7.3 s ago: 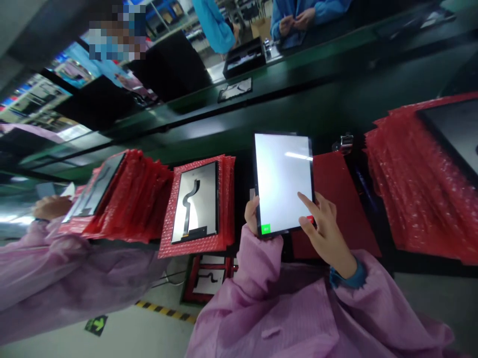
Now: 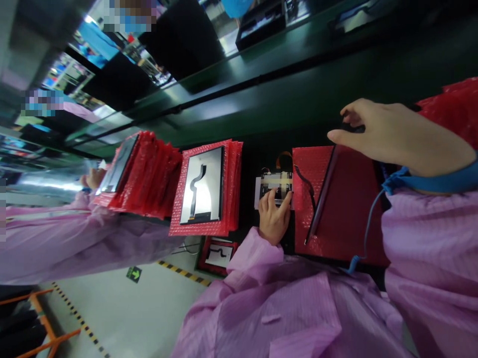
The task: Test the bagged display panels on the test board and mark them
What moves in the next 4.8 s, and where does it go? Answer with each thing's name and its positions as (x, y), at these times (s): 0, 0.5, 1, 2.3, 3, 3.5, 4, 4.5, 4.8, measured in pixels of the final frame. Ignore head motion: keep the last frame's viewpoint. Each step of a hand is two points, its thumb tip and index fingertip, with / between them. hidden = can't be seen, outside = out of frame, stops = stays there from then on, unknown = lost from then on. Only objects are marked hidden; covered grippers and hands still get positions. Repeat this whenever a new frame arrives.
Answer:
display panel with black ribbon cable: (323, 194) (347, 195) (341, 194) (336, 192) (330, 193) (334, 190) (331, 191) (199, 184) (202, 184)
red bubble-wrap bag: (340, 204) (340, 204) (340, 204) (340, 204) (328, 202) (332, 198) (329, 196) (200, 191) (204, 190)
orange test-board flex cable: (285, 156) (285, 156) (285, 156) (299, 183) (282, 153) stops
left hand: (286, 205)/(290, 193) (302, 219)/(304, 200) (296, 207)/(302, 187) (296, 182)/(296, 188) (321, 221)/(318, 195) (324, 225)/(298, 191) (310, 210)/(302, 196) (184, 195)/(183, 194) (180, 202)/(175, 198)
right hand: (327, 135)/(342, 115) (364, 152)/(385, 111) (358, 158)/(357, 140) (302, 186)/(304, 191) (339, 147)/(332, 143) (359, 130)/(349, 132) (398, 117)/(382, 115) (345, 144)/(339, 137) (327, 158)/(318, 157)

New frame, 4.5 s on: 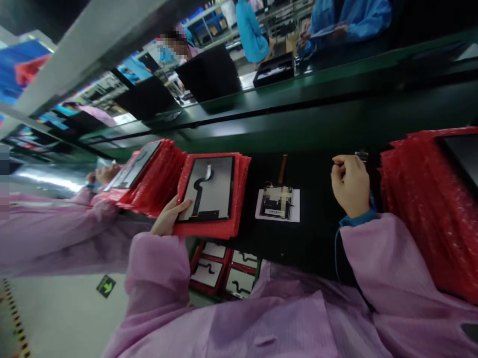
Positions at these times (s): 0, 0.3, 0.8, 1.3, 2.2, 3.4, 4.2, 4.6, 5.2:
display panel on red bubble-wrap bag: outside outside outside outside outside (332, 217) (326, 217) stops
blue marker pen: (376, 207) (376, 207) (376, 207) (376, 207) (376, 207) (376, 207) (374, 204) (369, 245) (412, 289)
blue pen cap: hidden hidden hidden hidden hidden hidden hidden (330, 250) (292, 238)
left hand: (195, 197)/(192, 197) (188, 204)/(184, 200) (282, 238)/(293, 233) (314, 241)/(323, 236) (434, 277)/(441, 266) (310, 250)/(303, 222) (303, 250)/(304, 226) (330, 268)/(325, 238) (295, 242)/(293, 252)
right hand: (336, 168)/(331, 162) (322, 178)/(315, 177) (350, 170)/(362, 148) (348, 167)/(358, 150) outside (371, 251)/(378, 244) (375, 217)/(377, 214) (341, 242)/(345, 244) (362, 252)/(362, 253)

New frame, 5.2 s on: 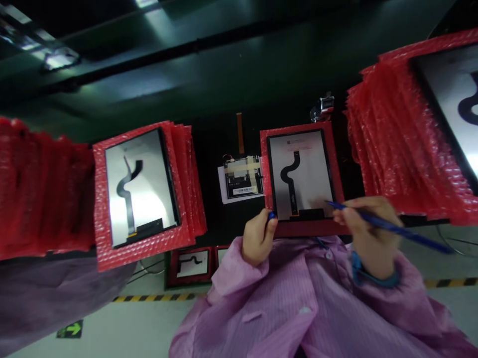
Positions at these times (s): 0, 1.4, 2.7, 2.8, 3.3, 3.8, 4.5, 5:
blue marker pen: (388, 227) outside (374, 238) (371, 236) (339, 214) (335, 128) (347, 148) (347, 148)
blue pen cap: (271, 215) (273, 213) (329, 250) (326, 250) hidden hidden hidden hidden
orange test-board flex cable: (240, 133) (240, 133) (240, 133) (240, 133) (240, 133) (240, 133) (225, 143) (241, 131)
left hand: (276, 220)/(276, 226) (278, 213)/(276, 207) (330, 254)/(334, 246) (328, 253)/(332, 246) (305, 232)/(302, 207) (245, 148)/(241, 141) (233, 126)/(234, 123) (245, 134)/(254, 141)
right hand: (346, 208)/(344, 208) outside (386, 224)/(360, 241) (380, 223)/(357, 241) (310, 218)/(284, 209) (331, 142)/(335, 131) (285, 184)/(286, 156) (292, 158)/(291, 135)

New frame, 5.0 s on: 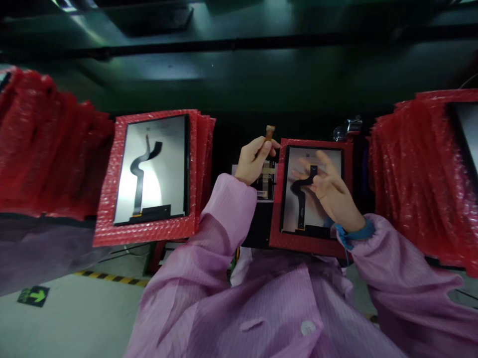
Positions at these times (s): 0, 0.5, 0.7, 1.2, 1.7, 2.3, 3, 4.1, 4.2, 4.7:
orange test-board flex cable: (269, 135) (284, 159) (285, 166) (287, 173) (289, 173) (285, 176) (270, 163) stops
left hand: (273, 139)/(277, 147) (281, 158)/(281, 165) (280, 165)/(281, 170) (283, 173)/(281, 181) (285, 175)/(281, 183) (286, 179)/(281, 183) (253, 180)/(258, 174) (258, 206)/(269, 185) (259, 205)/(271, 183) (259, 202)/(273, 184)
right hand: (314, 172)/(314, 149) (291, 187)/(301, 195) (299, 183)/(301, 195) (294, 181)/(296, 186) (293, 180)/(296, 186) (288, 184)/(287, 187) (298, 178)/(289, 176) (332, 225)/(341, 209) (332, 224)/(340, 209) (336, 224)/(341, 210)

